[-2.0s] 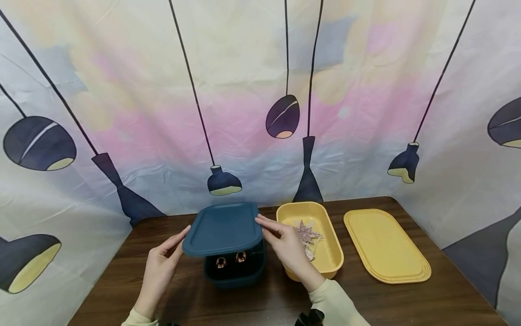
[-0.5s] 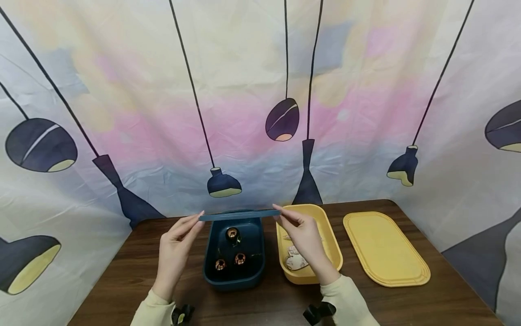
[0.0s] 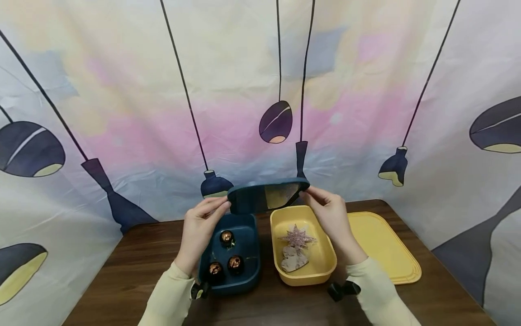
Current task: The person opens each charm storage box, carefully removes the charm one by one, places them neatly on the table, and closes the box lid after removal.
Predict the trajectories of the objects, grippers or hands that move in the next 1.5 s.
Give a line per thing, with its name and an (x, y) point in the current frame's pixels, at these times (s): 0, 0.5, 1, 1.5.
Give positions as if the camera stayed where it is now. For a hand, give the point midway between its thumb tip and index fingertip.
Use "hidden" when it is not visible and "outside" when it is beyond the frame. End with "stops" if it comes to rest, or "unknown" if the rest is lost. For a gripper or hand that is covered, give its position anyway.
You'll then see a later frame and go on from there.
dark teal box lid: (267, 196) (287, 177) (295, 178) (296, 188)
left hand: (221, 202) (242, 178) (250, 174) (252, 176)
right hand: (294, 190) (318, 172) (326, 166) (326, 169)

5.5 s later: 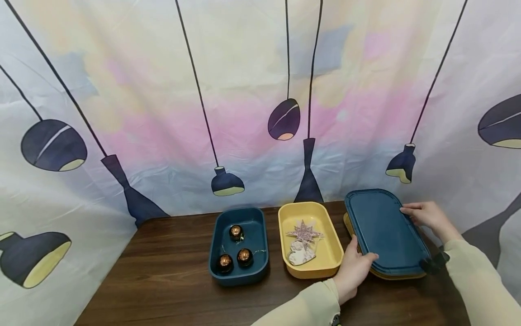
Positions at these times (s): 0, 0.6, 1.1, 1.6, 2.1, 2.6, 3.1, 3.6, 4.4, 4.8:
dark teal box lid: (385, 230) (379, 240) (372, 240) (369, 239) (364, 238) (359, 237) (353, 236) (349, 234) (354, 238) (359, 239)
yellow storage box: (309, 239) (309, 239) (309, 239) (309, 239) (309, 238) (306, 238) (301, 238) (298, 239) stops
left hand: (361, 245) (357, 256) (354, 255) (350, 253) (348, 251) (342, 248) (336, 246) (334, 245) (337, 245) (339, 246)
right hand: (398, 208) (389, 220) (383, 220) unknown

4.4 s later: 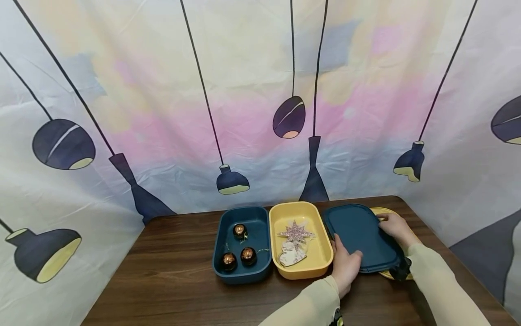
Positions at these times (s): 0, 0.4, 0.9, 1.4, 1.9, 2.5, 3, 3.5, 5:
pink glitter star charm: (296, 233) (296, 233) (296, 233) (296, 233) (296, 233) (296, 233) (296, 233) (296, 233) (307, 230)
left hand: (342, 244) (345, 245) (356, 248) (324, 221) (270, 232) (268, 245) (269, 239) (281, 212) (288, 245)
right hand: (374, 220) (379, 223) (374, 205) (351, 186) (322, 212) (310, 240) unknown

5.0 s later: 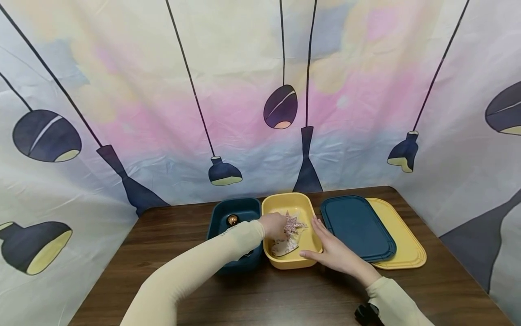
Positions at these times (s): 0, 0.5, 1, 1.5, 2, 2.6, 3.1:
pink glitter star charm: (291, 225) (291, 225) (290, 225) (289, 223) (287, 222) (283, 208) (272, 199)
left hand: (280, 237) (278, 234) (276, 228) (272, 222) (274, 206) (275, 188) (264, 177)

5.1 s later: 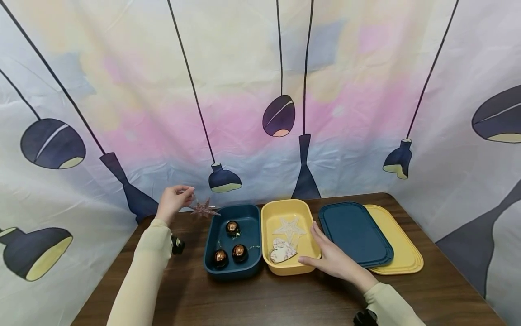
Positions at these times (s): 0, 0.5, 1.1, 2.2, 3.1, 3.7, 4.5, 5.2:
pink glitter star charm: (204, 210) (196, 205) (190, 207) (194, 223) (191, 236) stops
left hand: (186, 188) (179, 181) (165, 185) (165, 209) (162, 227) (161, 229) (155, 231) (159, 213)

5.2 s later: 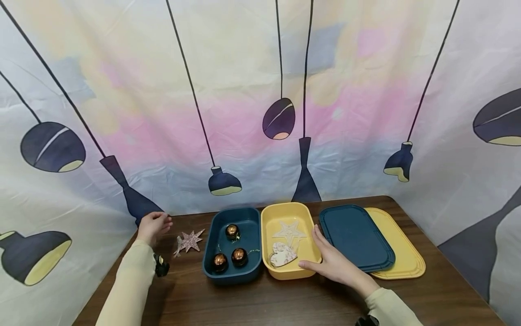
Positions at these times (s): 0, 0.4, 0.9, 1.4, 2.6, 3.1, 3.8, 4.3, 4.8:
left hand: (158, 216) (170, 199) (194, 185) (223, 177) (261, 176) (274, 183) (282, 194) (284, 204) (285, 209)

